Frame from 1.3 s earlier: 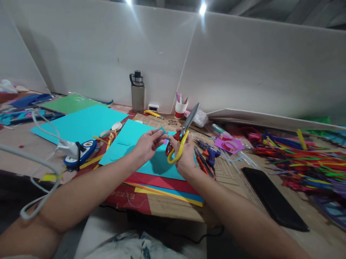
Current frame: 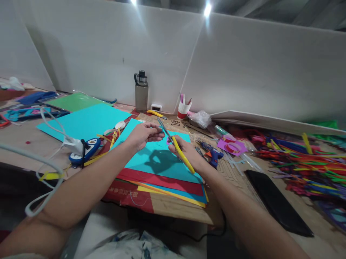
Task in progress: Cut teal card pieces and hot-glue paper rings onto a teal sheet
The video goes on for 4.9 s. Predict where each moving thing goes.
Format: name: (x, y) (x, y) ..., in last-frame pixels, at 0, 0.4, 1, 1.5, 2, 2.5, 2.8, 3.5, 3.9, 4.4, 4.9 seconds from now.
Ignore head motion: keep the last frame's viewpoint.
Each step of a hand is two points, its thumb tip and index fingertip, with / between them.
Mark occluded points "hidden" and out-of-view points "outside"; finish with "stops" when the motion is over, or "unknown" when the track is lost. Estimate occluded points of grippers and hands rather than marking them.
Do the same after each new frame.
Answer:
yellow and red handled scissors: (174, 142) (173, 142) (173, 141) (173, 142) (174, 142) (179, 138) (184, 134) (185, 135) (177, 140) stops
small rounded teal card piece: (163, 129) (163, 130) (162, 129) (162, 130) (160, 131) (169, 145) (171, 140) (172, 138) (163, 130) stops
left hand: (160, 129)/(159, 128) (160, 130)/(159, 128) (160, 131)/(160, 128) (161, 131)/(160, 129) (161, 132)/(160, 131) (171, 148)/(168, 143) (172, 144)/(170, 142) (174, 137)/(169, 140) (163, 130)/(161, 131) stops
right hand: (168, 146)/(170, 146) (168, 146)/(169, 146) (168, 146)/(170, 147) (168, 147)/(169, 147) (169, 147)/(170, 147) (170, 146)/(172, 135) (174, 140)/(178, 131) (174, 137)/(178, 132) (171, 143)/(175, 146) (169, 146)/(173, 149) (169, 146)/(173, 149)

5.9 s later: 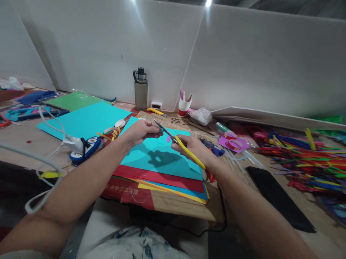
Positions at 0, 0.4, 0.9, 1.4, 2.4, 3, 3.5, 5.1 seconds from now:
yellow and red handled scissors: (177, 140) (189, 130) (187, 130) (184, 133) (178, 138) (177, 137) (175, 138) (178, 137)
small rounded teal card piece: (162, 130) (169, 132) (173, 136) (167, 129) (164, 126) stops
left hand: (162, 130)/(160, 131) (170, 131)/(167, 132) (175, 137)/(172, 140) (169, 128)/(164, 133) (165, 126)/(163, 127) stops
right hand: (171, 146)/(173, 146) (177, 134)/(181, 126) (174, 134)/(181, 125) unknown

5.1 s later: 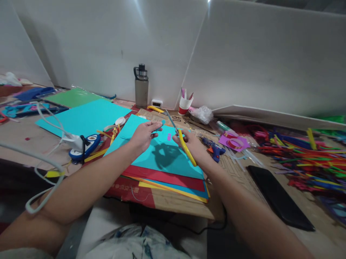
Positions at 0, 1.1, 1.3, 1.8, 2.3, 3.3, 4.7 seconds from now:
yellow and red handled scissors: (180, 135) (177, 152) stops
small rounded teal card piece: (163, 122) (169, 126) (169, 127) (131, 102) (126, 101) (166, 131) (155, 119)
small teal card strip: (125, 137) (125, 137) (125, 137) (125, 137) (123, 139) (171, 132) (188, 126)
left hand: (164, 122)/(161, 124) (170, 127)/(167, 130) (171, 128)/(169, 132) (136, 98)/(135, 102) (129, 96)/(130, 100) (169, 133)/(170, 135) (159, 124)/(158, 121)
right hand: (173, 136)/(175, 137) (171, 126)/(170, 126) (171, 126)/(171, 128) (138, 126)/(140, 127) (126, 139)/(129, 135) (169, 131)/(171, 131) (186, 120)/(188, 124)

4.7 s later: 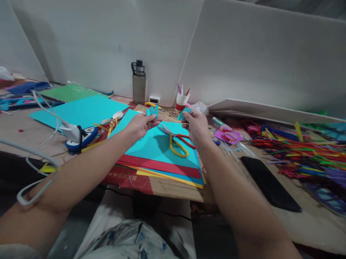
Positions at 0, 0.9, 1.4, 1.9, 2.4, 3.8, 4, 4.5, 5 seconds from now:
small rounded teal card piece: (152, 112) (158, 121) (158, 122) (158, 123) (160, 123) (159, 120) (159, 120) (160, 119) (163, 122)
small teal card strip: (183, 114) (168, 119) (168, 122) (166, 122) (168, 123) (170, 123) stops
left hand: (156, 116)/(155, 113) (164, 124)/(160, 125) (165, 124)/(162, 124) (165, 124)/(161, 125) (165, 125)/(163, 128) (162, 123)/(166, 124) (165, 123)/(164, 127) (166, 122)/(160, 126) (168, 125)/(163, 129)
right hand: (182, 111)/(184, 116) (168, 122)/(170, 124) (167, 123)/(169, 125) (165, 124)/(167, 125) (167, 123)/(169, 126) (170, 122)/(172, 124) (169, 122)/(171, 124) stops

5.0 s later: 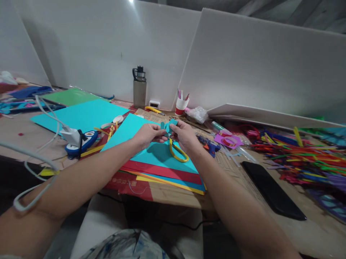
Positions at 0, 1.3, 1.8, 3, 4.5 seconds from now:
small rounded teal card piece: (163, 127) (163, 133) (153, 117) (158, 125) (159, 125)
left hand: (168, 130)/(163, 133) (167, 128)/(167, 134) (159, 115)/(158, 119) (164, 128)/(164, 129) (165, 130)/(163, 130)
right hand: (168, 124)/(171, 127) (163, 135)/(157, 124) (171, 120)/(171, 118) (169, 124)/(170, 124) (168, 126)/(169, 128)

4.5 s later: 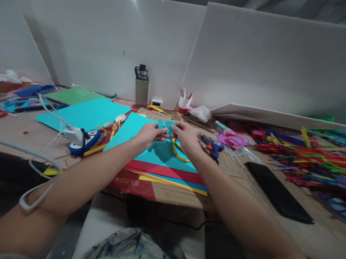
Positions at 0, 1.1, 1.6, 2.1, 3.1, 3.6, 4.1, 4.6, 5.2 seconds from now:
small rounded teal card piece: (161, 124) (161, 124) (161, 123) (160, 123) (156, 122) (155, 121) (155, 121) (154, 121) (163, 124)
right hand: (171, 126)/(171, 127) (170, 125)/(172, 127) (171, 123)/(175, 126) (171, 123)/(174, 126) (174, 124)/(172, 124) (172, 124)/(172, 121) (173, 124)/(172, 121) (173, 123)/(173, 120) (172, 124)/(173, 125)

